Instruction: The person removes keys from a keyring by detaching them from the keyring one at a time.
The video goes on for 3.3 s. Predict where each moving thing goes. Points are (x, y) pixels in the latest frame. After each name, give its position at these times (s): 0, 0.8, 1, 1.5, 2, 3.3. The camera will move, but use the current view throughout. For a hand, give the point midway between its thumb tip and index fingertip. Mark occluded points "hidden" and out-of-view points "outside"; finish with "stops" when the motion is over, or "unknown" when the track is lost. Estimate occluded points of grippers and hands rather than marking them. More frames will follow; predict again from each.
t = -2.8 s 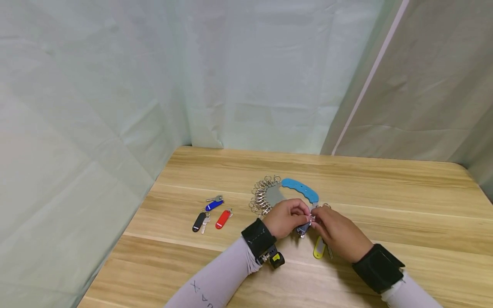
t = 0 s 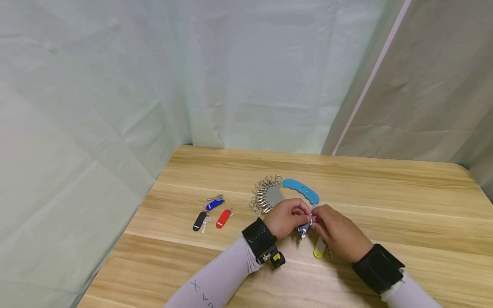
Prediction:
key with black tag: (303, 230) (303, 230) (304, 230) (303, 230) (303, 229) (297, 220)
left hand: (303, 218) (302, 218) (302, 218) (301, 218) (302, 218) (295, 210)

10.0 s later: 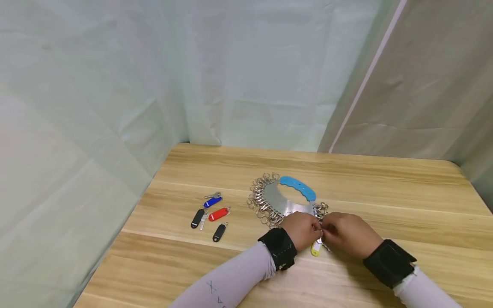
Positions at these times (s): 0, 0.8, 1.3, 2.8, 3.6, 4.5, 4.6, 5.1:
key with yellow tag: (317, 246) (318, 238) (315, 232) (311, 233) (306, 230) stops
left hand: (312, 234) (312, 226) (309, 222) (307, 218) (308, 221) (308, 218) stops

